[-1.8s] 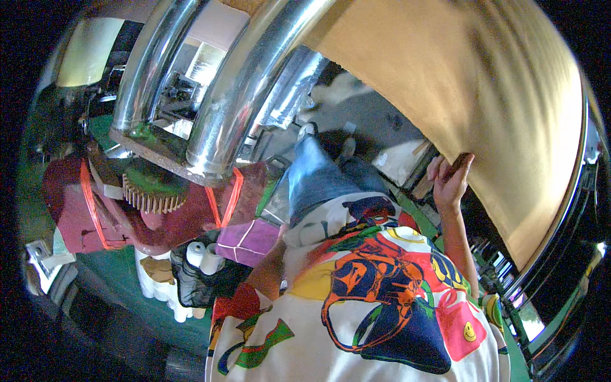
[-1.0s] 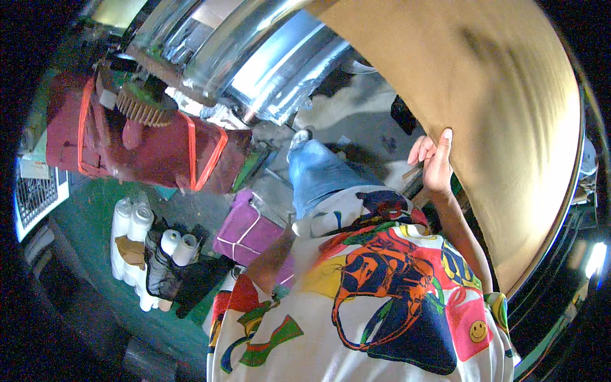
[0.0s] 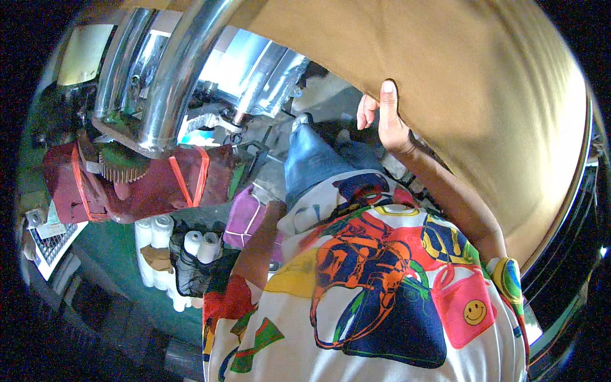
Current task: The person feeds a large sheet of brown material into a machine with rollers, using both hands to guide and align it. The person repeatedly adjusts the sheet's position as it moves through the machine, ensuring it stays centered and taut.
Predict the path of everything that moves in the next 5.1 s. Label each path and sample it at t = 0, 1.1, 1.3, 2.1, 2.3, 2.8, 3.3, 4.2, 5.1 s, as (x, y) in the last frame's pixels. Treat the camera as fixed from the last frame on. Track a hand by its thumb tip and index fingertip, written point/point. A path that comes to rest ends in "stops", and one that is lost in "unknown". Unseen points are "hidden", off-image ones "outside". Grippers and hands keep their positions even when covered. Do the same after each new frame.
large brown fabric sheet: (449, 62) outside outside outside outside outside (480, 30) outside outside
right hand: (389, 83)/(374, 120) (342, 69)/(325, 102) (337, 66)/(318, 99) (436, 150)/(417, 156) (432, 144)/(410, 152) (433, 123)/(407, 137) (433, 106)/(402, 124) (413, 78)/(379, 97) (387, 42)/(354, 67)

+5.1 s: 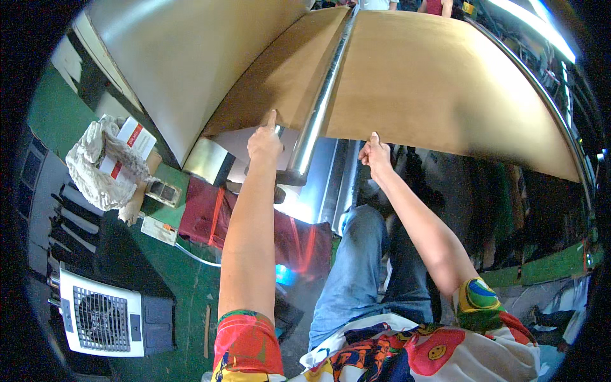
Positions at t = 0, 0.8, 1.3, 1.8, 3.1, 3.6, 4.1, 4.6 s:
large brown fabric sheet: (382, 76) (368, 76) (388, 71) (388, 77) (389, 78) (380, 83) stops
left hand: (277, 147)/(271, 113) (269, 121)/(251, 116) (239, 120)/(248, 124) (230, 125)/(238, 128) (231, 117)/(230, 122) (233, 116)/(232, 119) (219, 127)/(221, 134) (218, 121)/(225, 129)
right hand: (374, 132)/(369, 152) (357, 132)/(352, 151) (342, 136)/(333, 155) (424, 167)/(417, 168) (465, 148)/(457, 156) (449, 154)/(440, 163) (434, 158)/(424, 168) (428, 156)/(420, 168)

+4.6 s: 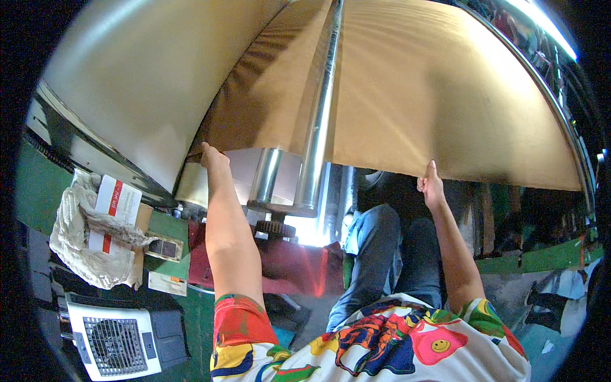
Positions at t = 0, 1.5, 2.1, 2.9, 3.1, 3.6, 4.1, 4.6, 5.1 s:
large brown fabric sheet: (377, 86) (361, 85) (354, 89) (372, 80) (364, 81) (367, 79) (361, 83) (352, 89) (381, 80)
left hand: (201, 138)/(209, 145) (195, 127)/(202, 122) (194, 129)/(202, 121) (198, 142)/(205, 140) (192, 145)/(197, 143) (193, 141)/(199, 136) (193, 145)/(197, 140) (197, 143)/(204, 142) (205, 141)/(212, 137)
right hand: (432, 160)/(423, 172) (400, 155)/(392, 175) (388, 152)/(379, 168) (366, 150)/(357, 165) (356, 151)/(347, 167) (343, 151)/(333, 171) (400, 153)/(394, 164) (453, 155)/(446, 165) (440, 160)/(428, 174)

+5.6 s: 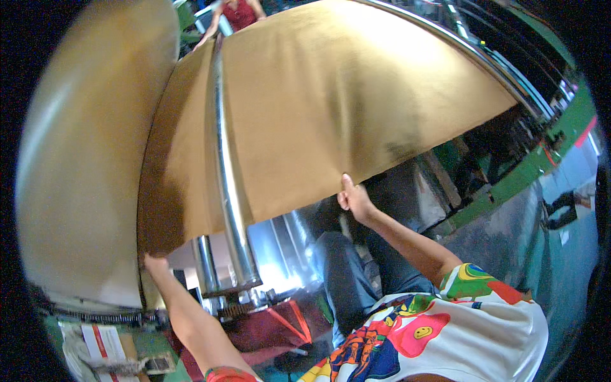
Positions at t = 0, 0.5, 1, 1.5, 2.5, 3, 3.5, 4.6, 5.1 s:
large brown fabric sheet: (291, 110) (280, 116) (276, 115) (277, 118) (278, 117) (275, 119) (274, 121) (319, 98) (314, 98)
left hand: (146, 246)/(150, 240) (151, 238)/(156, 232) (146, 239)/(152, 234) (148, 239)/(153, 237) (153, 234)/(159, 228) (149, 233)/(155, 229) (149, 232)/(155, 229) (171, 237)/(161, 223) (170, 238)/(156, 228)
right hand: (346, 174)/(345, 196) (341, 182)/(340, 206) (332, 190)/(333, 215) (329, 261)/(329, 259) (229, 254)/(220, 241) (237, 249)/(238, 251) (238, 248)/(239, 250) (227, 250)/(235, 249) (221, 249)/(226, 246)

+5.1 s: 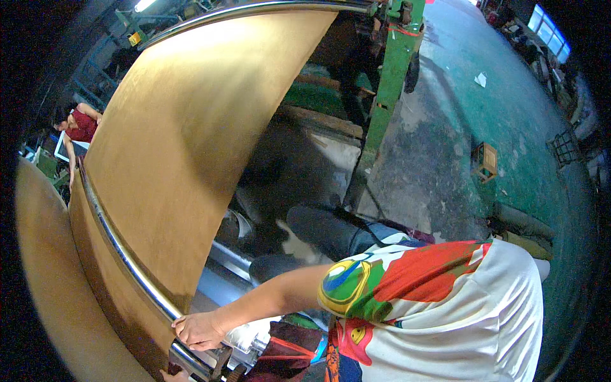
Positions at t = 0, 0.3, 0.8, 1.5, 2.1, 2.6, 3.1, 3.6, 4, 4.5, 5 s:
large brown fabric sheet: (167, 167) (165, 163) (171, 157) (164, 156) (141, 237) (143, 227) (163, 182) (164, 153) (164, 152) (167, 153) (142, 225)
left hand: (174, 366)/(161, 367) (171, 368)/(160, 372) (167, 344)/(155, 347) (169, 341)/(155, 342) (157, 371)/(159, 366) (161, 369)/(161, 366) (172, 362)/(156, 358) (159, 357)/(160, 356) (155, 358)/(159, 355) (156, 370)/(154, 370) (159, 370)/(158, 362)

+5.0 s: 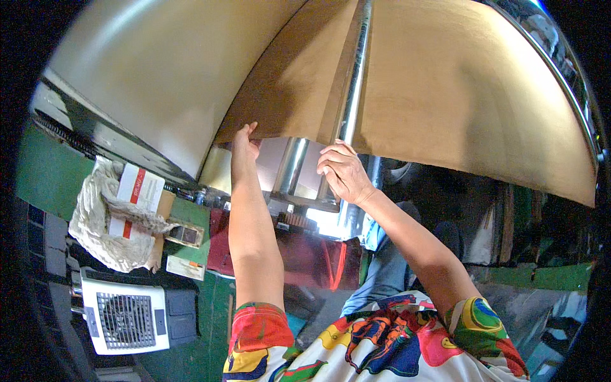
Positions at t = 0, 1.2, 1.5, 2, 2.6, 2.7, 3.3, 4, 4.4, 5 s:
large brown fabric sheet: (396, 76) (413, 77) (444, 75) (451, 74) (439, 70) (430, 74) (417, 64) (415, 68) (409, 65) (402, 76)
left hand: (244, 123)/(253, 120) (261, 116)/(264, 117) (271, 121)/(269, 120) (262, 123)/(256, 122) (252, 122)/(260, 122) (239, 125)/(246, 125) (238, 131)/(247, 129) (243, 128)/(251, 128) (256, 119)/(262, 119) (241, 130)/(245, 133)
right hand: (325, 170)/(323, 172) (329, 166)/(331, 169) (304, 166)/(310, 165) (309, 164)/(318, 170) (319, 171)/(324, 173) (310, 173)/(312, 172) (318, 169)/(319, 170) (323, 168)/(323, 169) (329, 168)/(330, 172) (331, 166)/(328, 169)

